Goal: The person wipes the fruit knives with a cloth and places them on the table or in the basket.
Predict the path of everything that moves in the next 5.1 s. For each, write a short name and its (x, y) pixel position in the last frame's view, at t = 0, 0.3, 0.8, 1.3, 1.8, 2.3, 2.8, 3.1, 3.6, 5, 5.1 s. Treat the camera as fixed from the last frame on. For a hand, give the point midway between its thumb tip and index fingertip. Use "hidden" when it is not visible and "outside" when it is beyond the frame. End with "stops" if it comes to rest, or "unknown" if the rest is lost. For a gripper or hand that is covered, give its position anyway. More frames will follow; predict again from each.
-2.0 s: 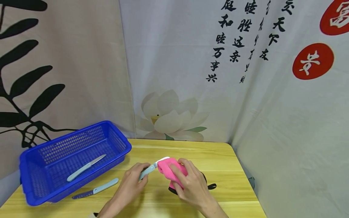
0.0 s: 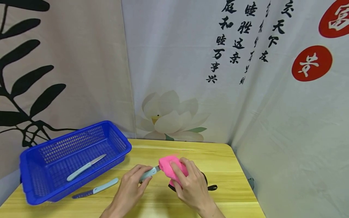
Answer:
pink cloth with black trim: (174, 168) (166, 175) (165, 175) (174, 170) (187, 162) (168, 173) (169, 172) (175, 169) (185, 162) (170, 170) (171, 169)
light blue fruit knife: (155, 170) (149, 175) (149, 175) (156, 171) (154, 171) (151, 174) (153, 173) stops
right hand: (169, 170) (160, 177) (159, 178) (168, 171) (181, 163) (163, 176) (164, 175) (169, 171) (180, 164) (165, 173) (166, 171)

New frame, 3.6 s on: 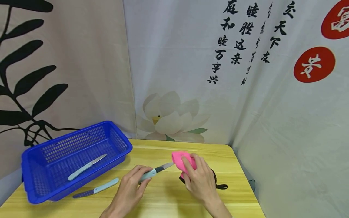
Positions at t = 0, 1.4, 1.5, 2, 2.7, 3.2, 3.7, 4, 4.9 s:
pink cloth with black trim: (185, 163) (171, 171) (172, 170) (182, 165) (168, 173) (168, 172) (176, 168) (183, 163) (163, 176)
light blue fruit knife: (155, 171) (154, 173) (155, 172) (153, 172) (152, 175) (153, 174) (154, 173) (153, 172) (146, 177)
right hand: (180, 164) (165, 173) (167, 171) (176, 167) (164, 175) (163, 175) (170, 169) (177, 166) (158, 179)

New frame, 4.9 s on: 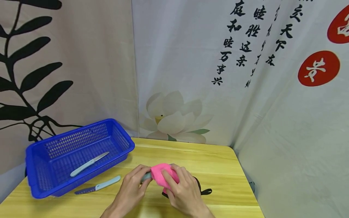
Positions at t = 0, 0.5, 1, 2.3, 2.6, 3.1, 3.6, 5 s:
pink cloth with black trim: (166, 176) (174, 171) (181, 168) (171, 172) (177, 168) (189, 163) (189, 164) (178, 165)
light blue fruit knife: (149, 176) (156, 172) (155, 172) (155, 172) (156, 171) (155, 169) (154, 166) (159, 174)
left hand: (150, 175) (150, 175) (149, 175) (151, 173) (150, 173) (151, 171) (152, 167) (156, 176)
right hand: (161, 178) (169, 172) (176, 169) (167, 173) (171, 170) (183, 164) (183, 164) (173, 165)

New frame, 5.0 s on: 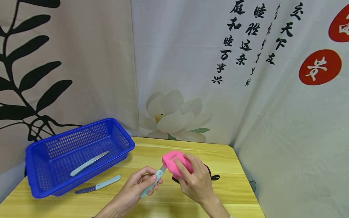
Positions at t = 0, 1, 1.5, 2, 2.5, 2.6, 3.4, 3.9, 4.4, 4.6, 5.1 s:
pink cloth with black trim: (178, 164) (174, 171) (174, 170) (183, 160) (186, 162) (180, 167) (176, 168) (184, 160) (188, 162) (179, 170) (174, 172)
right hand: (173, 164) (168, 173) (168, 171) (178, 161) (179, 162) (174, 167) (169, 169) (179, 159) (181, 161) (173, 170) (168, 172)

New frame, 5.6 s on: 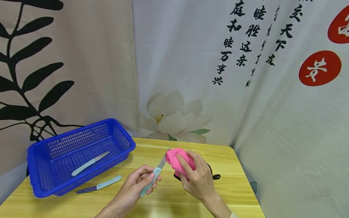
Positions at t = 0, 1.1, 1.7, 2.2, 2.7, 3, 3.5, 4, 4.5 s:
pink cloth with black trim: (181, 162) (174, 177) (180, 169) (186, 163) (189, 160) (190, 162) (191, 166) (195, 169) (195, 170)
light blue fruit knife: (158, 171) (157, 170) (159, 174) (158, 177) (156, 182) (150, 179) (126, 159) (105, 147) (95, 142)
left hand: (155, 173) (154, 172) (155, 175) (155, 178) (151, 183) (145, 181) (120, 160) (100, 148) (89, 143)
right hand: (174, 162) (168, 179) (173, 169) (180, 163) (183, 159) (184, 161) (185, 165) (189, 169) (190, 170)

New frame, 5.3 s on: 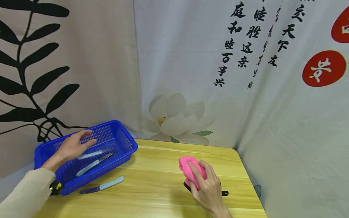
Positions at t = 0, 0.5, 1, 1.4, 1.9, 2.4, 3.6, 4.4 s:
light blue fruit knife: (102, 187) (102, 187) (102, 187) (102, 187) (102, 187) (102, 187) (124, 178) (141, 168)
left hand: (91, 135) (96, 137) (115, 153) (127, 176) (127, 184) (121, 180) (133, 176) (145, 156)

